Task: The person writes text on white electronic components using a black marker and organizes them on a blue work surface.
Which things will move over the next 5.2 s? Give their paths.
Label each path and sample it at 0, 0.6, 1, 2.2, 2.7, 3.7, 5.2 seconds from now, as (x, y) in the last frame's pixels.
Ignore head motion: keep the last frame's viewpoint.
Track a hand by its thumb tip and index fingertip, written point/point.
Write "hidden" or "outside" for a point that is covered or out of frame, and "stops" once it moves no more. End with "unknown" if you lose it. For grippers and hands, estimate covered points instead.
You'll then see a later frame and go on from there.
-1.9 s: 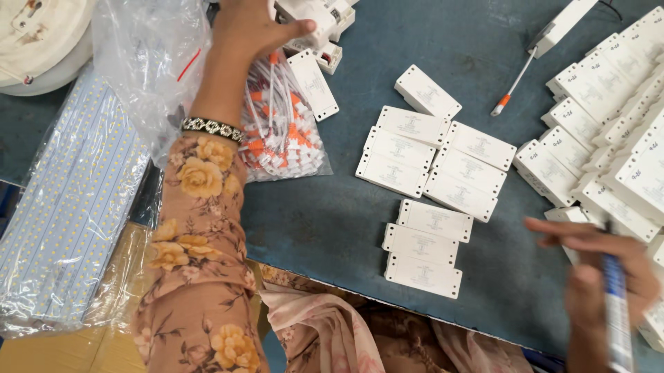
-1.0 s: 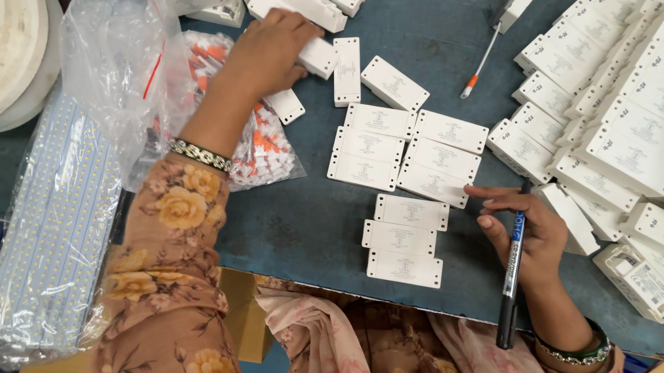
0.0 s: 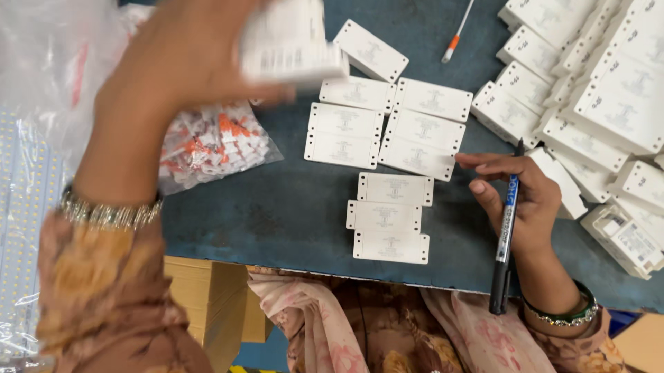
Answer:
black marker: (507, 228) (444, 293) (429, 285) (450, 277) (460, 227) (456, 170) (472, 266)
white rectangular LED driver: (370, 51) (370, 51) (370, 51) (370, 51) (370, 51) (370, 51) (377, 80)
white rectangular LED driver: (357, 93) (357, 93) (357, 93) (357, 93) (357, 93) (367, 109) (358, 152)
white rectangular LED driver: (345, 121) (345, 121) (345, 121) (345, 121) (345, 121) (356, 137) (350, 180)
white rectangular LED driver: (341, 149) (341, 149) (341, 149) (341, 149) (341, 149) (349, 164) (344, 209)
white rectangular LED driver: (296, 62) (311, 191) (316, 188) (309, 182) (334, 192) (351, 236) (351, 236)
white rectangular LED driver: (285, 26) (319, 225) (318, 232) (336, 253) stops
white rectangular LED driver: (433, 99) (433, 99) (433, 99) (433, 99) (433, 99) (435, 117) (431, 135)
white rectangular LED driver: (425, 130) (425, 130) (425, 130) (425, 130) (425, 130) (428, 145) (432, 161)
white rectangular LED driver: (417, 159) (417, 159) (417, 159) (417, 159) (417, 159) (423, 174) (426, 190)
white rectangular LED driver: (395, 190) (395, 190) (389, 197) (383, 194) (406, 199) stops
white rectangular LED driver: (384, 218) (384, 218) (379, 223) (384, 219) (400, 218) (424, 242) (424, 242)
white rectangular LED driver: (391, 247) (391, 247) (391, 247) (400, 250) (410, 267) stops
left hand: (286, 96)/outside (316, 245)/(324, 223) (311, 221)/(322, 213) (318, 253)/(307, 199) (343, 226)/(332, 183) (377, 128)/(377, 82) (373, 89)/(383, 66)
right hand: (473, 180)/(485, 172) (407, 276)/(424, 238) (384, 276)/(410, 250) (408, 267)/(432, 236) (421, 213)/(448, 188) (421, 171)/(440, 132) (450, 227)/(471, 205)

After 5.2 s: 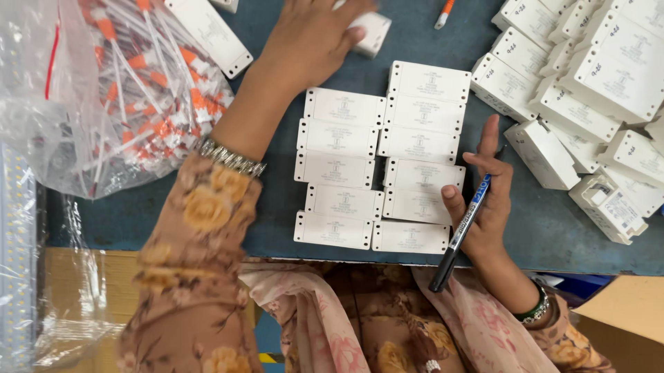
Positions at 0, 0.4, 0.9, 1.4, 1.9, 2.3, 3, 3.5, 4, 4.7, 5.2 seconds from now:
black marker: (467, 220) (466, 219) (455, 218) (456, 213) (432, 253) (466, 193) (428, 140) (480, 193) (463, 186) (464, 198) (422, 254)
white rectangular LED driver: (360, 27) (348, 79) (339, 82) (339, 82) (339, 82) (339, 82) (339, 82) (339, 82) (339, 82) (366, 75) (375, 90)
white rectangular LED driver: (338, 138) (338, 138) (339, 142) (334, 143) (339, 140) (339, 140) (339, 140) (339, 140) (339, 140) (353, 144) hidden
white rectangular LED driver: (334, 169) (334, 169) (336, 173) (331, 173) (335, 171) (331, 169) (338, 172) (340, 172) (340, 172) (349, 177) (359, 179)
white rectangular LED driver: (344, 201) (344, 201) (332, 199) (328, 200) (332, 199) (328, 199) (335, 203) (337, 202) (337, 202) (347, 208) (364, 207)
white rectangular LED driver: (333, 230) (333, 230) (330, 228) (325, 229) (330, 227) (325, 228) (333, 234) (333, 231) (333, 231) (344, 238) (372, 232)
white rectangular LED driver: (430, 82) (430, 82) (430, 82) (430, 82) (430, 82) (430, 82) (421, 94) (427, 95) (427, 95) (434, 88) (432, 88)
white rectangular LED driver: (424, 113) (424, 113) (420, 114) (412, 118) (412, 114) (412, 114) (418, 125) (423, 124) (422, 124) (430, 119) (428, 119)
white rectangular LED driver: (419, 145) (419, 145) (416, 145) (409, 148) (409, 143) (409, 143) (416, 155) (418, 155) (417, 153) (428, 149) (420, 160)
white rectangular LED driver: (424, 176) (424, 176) (407, 172) (398, 171) (404, 167) (404, 177) (404, 177) (404, 177) (414, 182) (438, 175) (430, 190)
white rectangular LED driver: (420, 205) (420, 206) (403, 199) (395, 197) (401, 196) (401, 204) (401, 204) (401, 204) (411, 210) (440, 203) hidden
white rectangular LED driver: (411, 237) (411, 237) (397, 228) (392, 226) (398, 225) (399, 233) (399, 233) (399, 233) (408, 238) (436, 235) hidden
left hand: (355, 39)/(366, 11) (335, 87)/(329, 37) (292, 198)/(296, 120) (266, 169)/(278, 105) (344, 256)/(316, 166) (351, 257)/(342, 147) (353, 261)/(361, 183) (301, 105)/(304, 44) (344, 89)/(327, 31) (404, 116)/(394, 62) (416, 120)/(408, 72)
right hand: (444, 182)/(465, 158) (443, 184)/(463, 157) (437, 183)/(453, 158) (440, 177)/(460, 148) (393, 251)/(421, 201) (424, 167)/(443, 146) (401, 126)/(422, 103) (464, 146)/(470, 129) (448, 149)/(458, 133) (447, 159)/(462, 138) (421, 278)/(420, 236)

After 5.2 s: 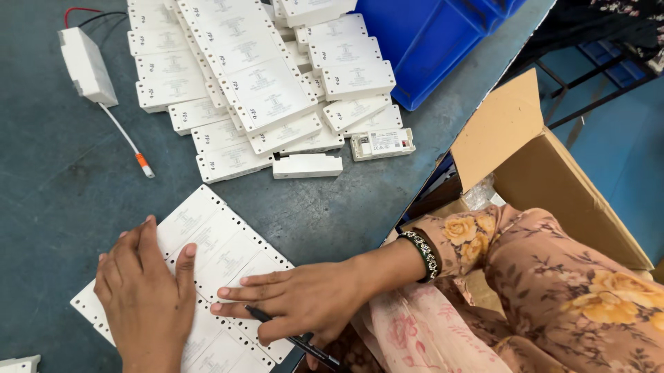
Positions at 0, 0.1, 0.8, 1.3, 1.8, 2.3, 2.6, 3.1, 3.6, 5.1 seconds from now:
black marker: (296, 339) (294, 339) (290, 334) (298, 310) (231, 365) (263, 372) (264, 370) (263, 371) (259, 372) (252, 370)
white rectangular LED driver: (114, 284) (119, 284) (117, 282) (58, 331) (48, 341) stops
white rectangular LED driver: hidden hidden hidden (88, 350) (73, 362) stops
white rectangular LED driver: hidden hidden hidden (114, 372) outside stops
white rectangular LED driver: (194, 338) (199, 337) (198, 333) outside outside stops
white rectangular LED driver: (218, 356) (222, 356) (221, 355) outside outside stops
white rectangular LED driver: (247, 364) (249, 364) (247, 366) outside outside stops
white rectangular LED driver: (231, 266) (237, 265) (236, 261) (200, 283) stops
white rectangular LED driver: (255, 285) (260, 284) (258, 281) (207, 327) (194, 348) stops
white rectangular LED driver: hidden hidden hidden (210, 372) outside outside stops
left hand: (193, 247)/(148, 222) (195, 245)/(152, 220) (196, 245)/(153, 221) outside/(43, 363) outside outside outside outside stops
right hand: (313, 354)/(279, 330) (307, 343)/(276, 328) (296, 328)/(272, 322) (256, 329)/(208, 294) outside outside outside outside outside outside

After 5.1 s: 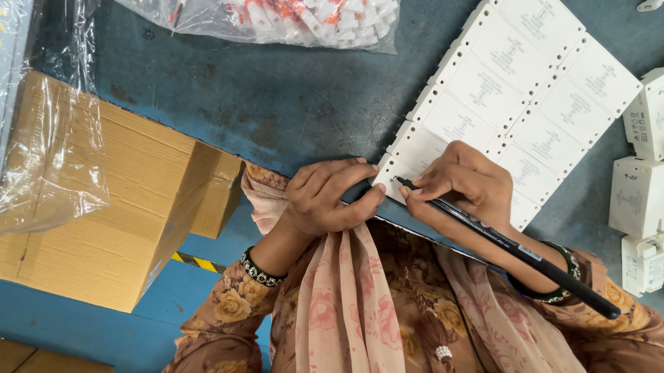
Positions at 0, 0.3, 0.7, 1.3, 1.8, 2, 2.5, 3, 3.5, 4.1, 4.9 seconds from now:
black marker: (506, 245) (505, 243) (509, 245) (513, 242) (543, 217) (518, 230) (517, 233) (522, 233) stops
left hand: (378, 186)/(381, 187) (377, 185)/(381, 186) (377, 184)/(381, 186) (378, 184)/(381, 186) (392, 209)/(384, 169) (397, 199)/(387, 158) (391, 194)/(389, 160) stops
right hand: (407, 195)/(425, 196) (405, 193)/(422, 195) (407, 192)/(422, 194) (408, 189)/(425, 191) (430, 170)/(450, 174) (416, 181)/(434, 182) (415, 183)/(432, 182) (416, 182)/(434, 181) (418, 181)/(435, 182) (420, 178)/(440, 180) (422, 175)/(441, 177)

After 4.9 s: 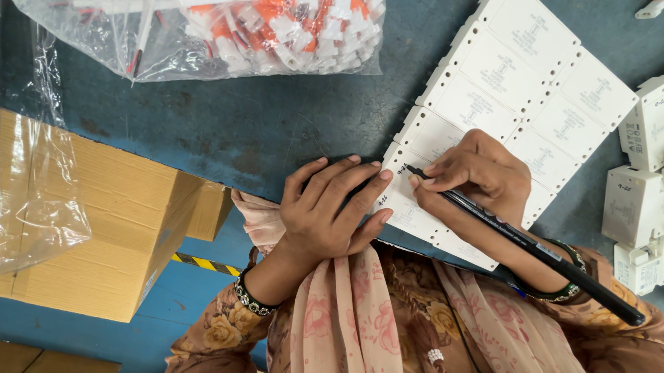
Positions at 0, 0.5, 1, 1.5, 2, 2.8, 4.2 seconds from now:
black marker: (524, 243) (553, 230) (541, 211) (539, 210) (538, 209) (538, 204) (569, 203)
left hand: (388, 206)/(385, 172) (396, 213)/(387, 165) (412, 217)/(392, 142) stops
right hand: (418, 186)/(437, 188) (442, 165)/(464, 174) (434, 164)/(453, 164) (433, 165)/(452, 163) (434, 164)/(452, 164) (434, 156)/(452, 158) (461, 163)/(480, 166)

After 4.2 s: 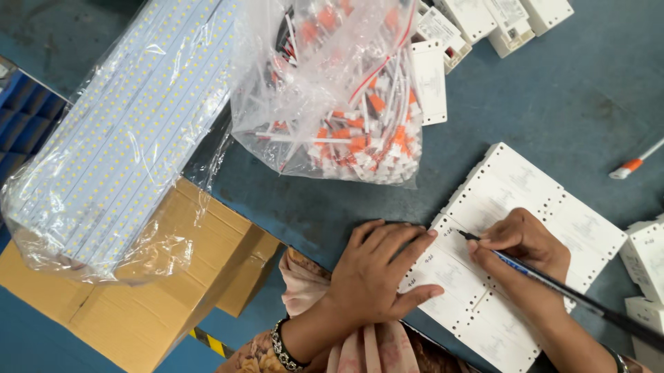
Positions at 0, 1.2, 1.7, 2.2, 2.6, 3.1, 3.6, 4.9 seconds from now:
black marker: (560, 288) (555, 281) (556, 281) (558, 279) (559, 276) (561, 278) (563, 276) (561, 236)
left hand: (443, 291)/(431, 232) (446, 287)/(431, 219) (446, 287)/(432, 219) (447, 287)/(431, 218) (446, 287)/(430, 219) (446, 287)/(430, 219) (446, 286)/(430, 219) (456, 235)/(442, 177)
right hand: (473, 247)/(488, 251) (461, 233)/(476, 236) (462, 232)/(477, 235) (463, 232)/(481, 236) (465, 231)/(480, 233) (466, 230)/(481, 234) (467, 229)/(482, 232) (470, 202)/(486, 202)

